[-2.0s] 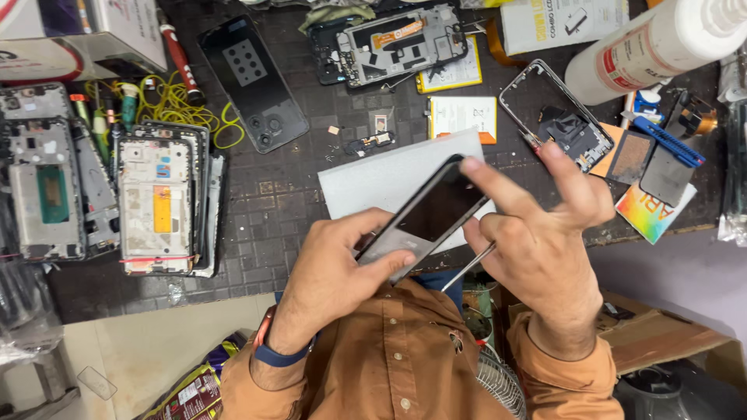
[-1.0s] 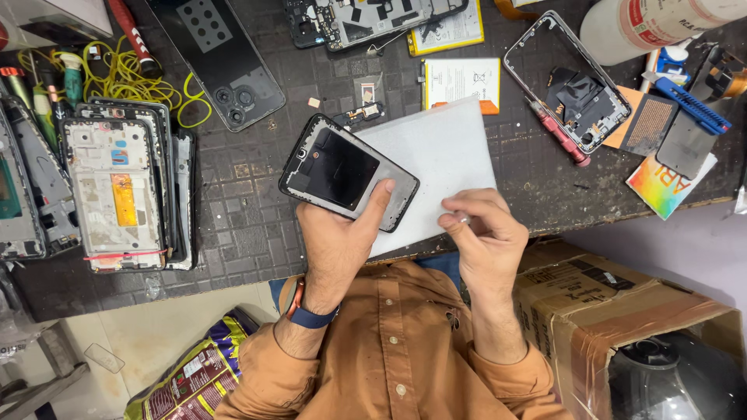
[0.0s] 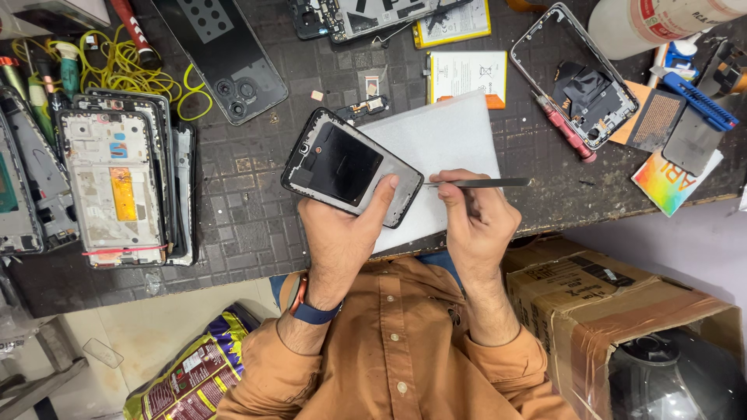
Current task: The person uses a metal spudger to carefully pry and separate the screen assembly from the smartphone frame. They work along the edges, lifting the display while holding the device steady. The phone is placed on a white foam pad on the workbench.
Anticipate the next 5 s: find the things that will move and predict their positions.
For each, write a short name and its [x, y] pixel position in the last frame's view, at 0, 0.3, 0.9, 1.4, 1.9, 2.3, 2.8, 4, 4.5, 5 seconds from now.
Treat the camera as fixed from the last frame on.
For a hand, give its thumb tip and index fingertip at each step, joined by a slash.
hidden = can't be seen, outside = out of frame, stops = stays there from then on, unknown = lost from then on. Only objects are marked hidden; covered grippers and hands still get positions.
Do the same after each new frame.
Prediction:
black and silver phone frame: [351, 168] [352, 169] [350, 166] [352, 168] [361, 190] [344, 224] [343, 234] [357, 231] [359, 224] [358, 224]
metal tweezers: [479, 183] [478, 181] [470, 175] [445, 182] [462, 183] [470, 190] [588, 205] [612, 111] [549, 197] [459, 268]
white foam pad: [423, 169] [423, 169] [423, 169] [423, 169] [423, 169] [423, 169] [423, 169] [502, 74] [477, 88] [477, 88]
left hand: [391, 179]/[377, 186] [391, 179]/[377, 186] [389, 176]/[373, 177] [391, 176]/[372, 176] [380, 215]/[383, 169] [396, 245]/[363, 183] [403, 251]/[348, 192] [409, 247]/[367, 190] [410, 240]/[370, 182] [409, 240]/[369, 182]
right hand: [442, 181]/[444, 175] [442, 181]/[445, 174] [435, 177]/[437, 178] [417, 196]/[418, 197] [426, 193]/[430, 192] [441, 193]/[441, 189] [547, 212]/[535, 211] [548, 129]/[574, 125] [526, 201]/[517, 199] [435, 246]/[454, 247]

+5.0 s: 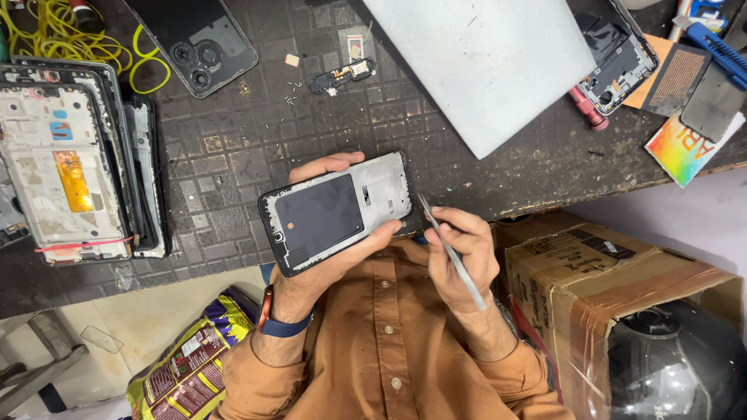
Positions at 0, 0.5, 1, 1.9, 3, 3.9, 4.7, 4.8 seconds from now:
black and silver phone frame: [337, 210] [337, 210] [338, 212] [337, 211] [336, 209] [353, 185] [374, 175] [374, 176]
metal tweezers: [452, 252] [449, 252] [445, 258] [439, 231] [445, 212] [494, 220] [471, 280] [470, 279]
left hand: [396, 225]/[347, 162] [397, 224]/[347, 164] [386, 216]/[361, 160] [384, 214]/[358, 161] [383, 215]/[363, 172] [369, 188]/[358, 207] [388, 178]/[369, 197] [388, 177]/[371, 194]
right hand: [426, 227]/[446, 229] [421, 227]/[443, 233] [420, 226]/[435, 234] [417, 201]/[431, 214] [414, 174]/[433, 191] [453, 219]/[461, 207] [447, 255]/[458, 254] [447, 255]/[455, 254]

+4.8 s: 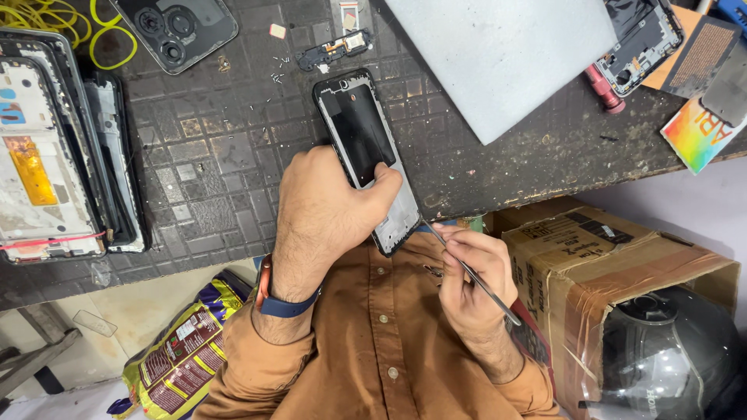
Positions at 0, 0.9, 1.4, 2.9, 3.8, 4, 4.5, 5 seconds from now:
metal tweezers: [470, 272] [459, 261] [446, 254] [437, 234] [427, 203] [430, 209] [427, 184] [420, 149]
left hand: [384, 163]/[364, 181] [385, 163]/[364, 180] [386, 162]/[365, 178] [378, 164]/[355, 157] [371, 167]/[350, 153] [371, 165]/[345, 146] stops
right hand: [446, 246]/[456, 245] [436, 229]/[446, 232] [427, 223]/[440, 236] [413, 195]/[427, 203] [398, 166]/[409, 173] [400, 164]/[412, 172] [392, 147]/[405, 154] [385, 120]/[395, 129]

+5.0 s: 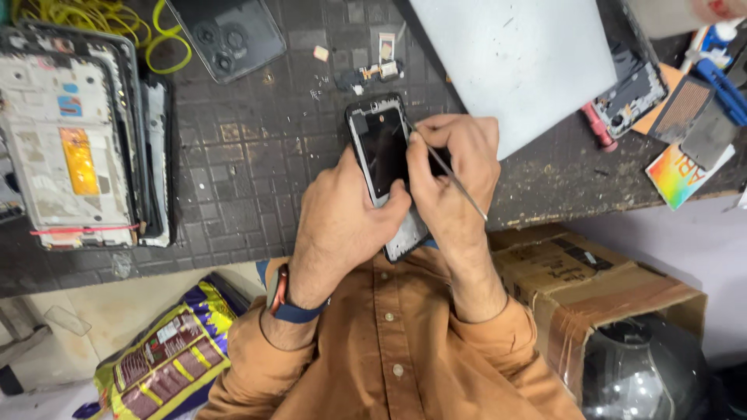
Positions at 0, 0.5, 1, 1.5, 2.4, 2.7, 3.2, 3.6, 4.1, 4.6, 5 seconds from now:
black and silver phone frame: [389, 175] [391, 203] [397, 219] [394, 219] [398, 215] [396, 214] [396, 214] [397, 212] [396, 212] [393, 214] [391, 203]
metal tweezers: [448, 171] [455, 210] [450, 208] [464, 186] [476, 239] [448, 234] [444, 233] [443, 233] [447, 202] [464, 190] [480, 215]
left hand: [400, 183]/[371, 164] [382, 192]/[363, 185] [391, 214]/[369, 204] [388, 213]/[366, 198] [391, 210]/[369, 198] [392, 211]/[369, 196] [391, 211]/[369, 197] [391, 210]/[370, 196] [391, 209]/[366, 191] [385, 210]/[366, 190] [396, 211]/[349, 159]
right hand: [418, 143]/[427, 152] [424, 177]/[433, 184] [424, 170]/[432, 178] [424, 156]/[433, 160] [449, 209]/[463, 205] [430, 200]/[444, 208] [427, 198]/[440, 205] [428, 197]/[442, 205] [425, 167]/[438, 170] [423, 157]/[437, 165] [439, 202]/[446, 196]

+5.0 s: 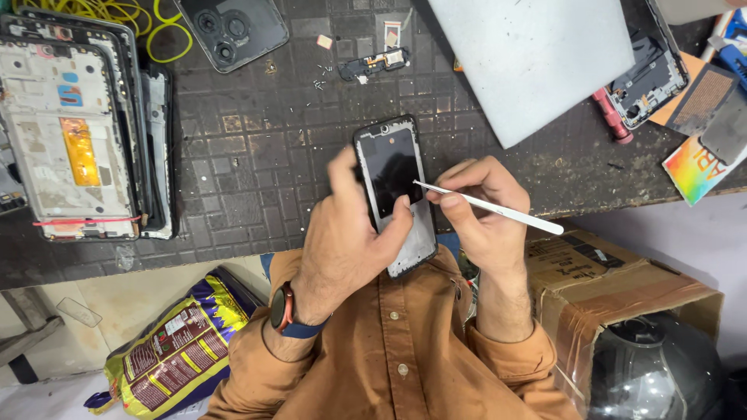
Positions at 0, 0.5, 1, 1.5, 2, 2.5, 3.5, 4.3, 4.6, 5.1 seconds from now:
black and silver phone frame: [396, 195] [398, 202] [402, 204] [390, 197] [439, 199] [418, 284] [391, 163] [393, 156] stops
metal tweezers: [488, 207] [471, 217] [480, 208] [448, 231] [524, 214] [497, 296] [570, 221] [466, 269] stops
left hand: [400, 203]/[353, 150] [408, 209]/[404, 180] [396, 199]/[387, 192] [365, 192]/[361, 192] [269, 226]/[197, 235] [394, 279]/[392, 226] [396, 163]/[381, 179] [398, 152]/[381, 179] stops
right hand: [445, 193]/[452, 188] [427, 220]/[434, 199] [440, 211]/[440, 195] [424, 224]/[415, 216] [510, 194]/[487, 194] [448, 319]/[442, 305] [541, 176]/[545, 168] [444, 241]/[459, 237] stops

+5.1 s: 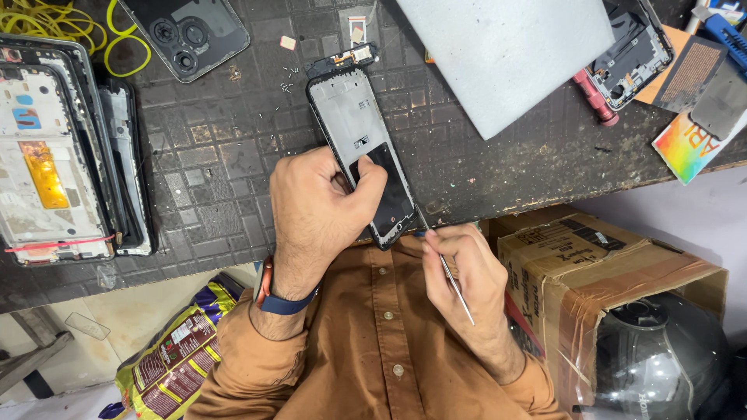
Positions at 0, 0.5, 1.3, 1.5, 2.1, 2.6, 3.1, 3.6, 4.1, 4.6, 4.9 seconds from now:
metal tweezers: [446, 266] [439, 256] [436, 256] [441, 258] [434, 237] [426, 220] [430, 227] [464, 192] [491, 221] [436, 239] [437, 238]
left hand: [369, 156]/[354, 177] [369, 157]/[358, 172] [370, 155]/[357, 168] [370, 158]/[359, 166] [369, 156]/[360, 163] [368, 154]/[358, 164] [365, 155]/[357, 163] [364, 156]/[356, 159] [368, 155]/[359, 163] stops
right hand: [426, 241]/[436, 239] [424, 237]/[434, 237] [415, 218]/[427, 222] [420, 228]/[430, 230] [408, 199]/[419, 204] [402, 182]/[413, 185] [397, 179]/[408, 185] [407, 153]/[418, 143] [462, 204]/[467, 188] [417, 213]/[434, 226] [417, 212]/[434, 224]

